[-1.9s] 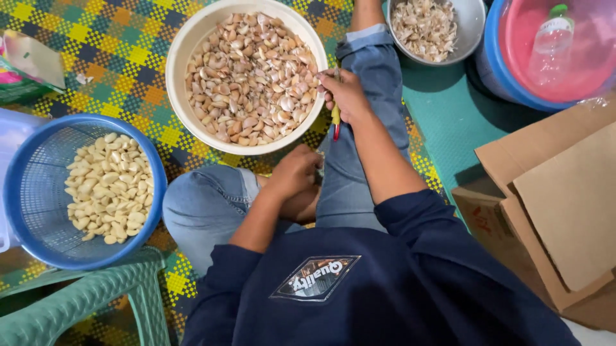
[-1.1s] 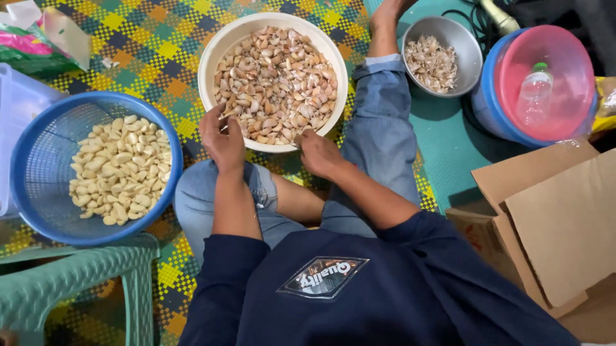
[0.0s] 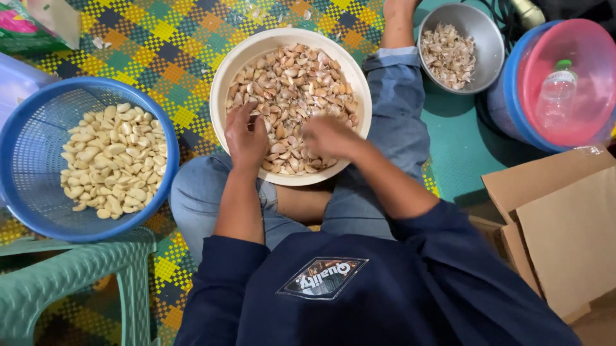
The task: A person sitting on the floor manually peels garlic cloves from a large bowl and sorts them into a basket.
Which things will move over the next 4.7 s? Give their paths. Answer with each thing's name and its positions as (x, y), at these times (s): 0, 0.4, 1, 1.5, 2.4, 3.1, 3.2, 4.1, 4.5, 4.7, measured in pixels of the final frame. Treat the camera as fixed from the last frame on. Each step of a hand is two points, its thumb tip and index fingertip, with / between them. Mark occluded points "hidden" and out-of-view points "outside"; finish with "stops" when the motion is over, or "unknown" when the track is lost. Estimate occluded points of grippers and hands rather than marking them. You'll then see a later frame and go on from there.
small knife with yellow and red handle: hidden (347, 123) (333, 127) (321, 130) hidden hidden hidden hidden (294, 119) (294, 120)
garlic clove: hidden hidden hidden (289, 117) (279, 112) (276, 111) (276, 111) (278, 113) stops
left hand: (259, 118)/(255, 103) (271, 117)/(266, 103) (282, 123)/(278, 110) (295, 122)/(287, 112) (279, 116)/(273, 107) (275, 113)/(271, 106) (274, 114)/(270, 107) stops
right hand: (310, 144)/(305, 141) (301, 105)/(301, 111) (299, 115)/(302, 108) (292, 114)/(296, 108) (295, 115)/(288, 106) (292, 122)/(282, 111) stops

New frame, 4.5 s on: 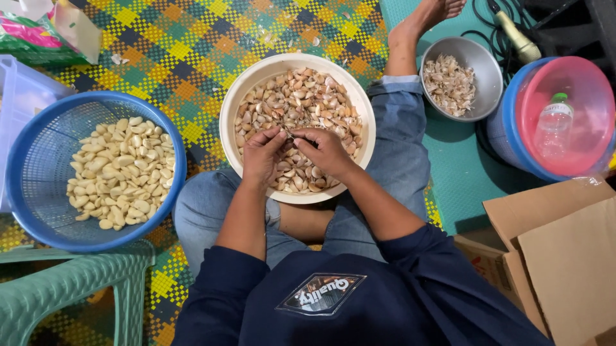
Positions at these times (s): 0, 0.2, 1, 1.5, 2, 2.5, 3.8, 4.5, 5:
small knife with yellow and red handle: (302, 140) (302, 141) (305, 141) hidden hidden hidden hidden (327, 162) (324, 160)
left hand: (282, 136)/(280, 131) (282, 136)/(280, 132) (285, 138)/(282, 134) (283, 132)/(284, 125) (287, 136)/(286, 128) (289, 136)/(288, 130) (295, 141)/(292, 134) (295, 140)/(292, 132) (290, 136)/(289, 129)
right hand: (297, 142)/(291, 134) (298, 141)/(292, 132) (305, 143)/(296, 136) (302, 139)/(295, 132) (309, 137)/(302, 128) (313, 137)/(306, 128) (300, 139)/(296, 127) (306, 133)/(301, 127) (309, 133)/(305, 127)

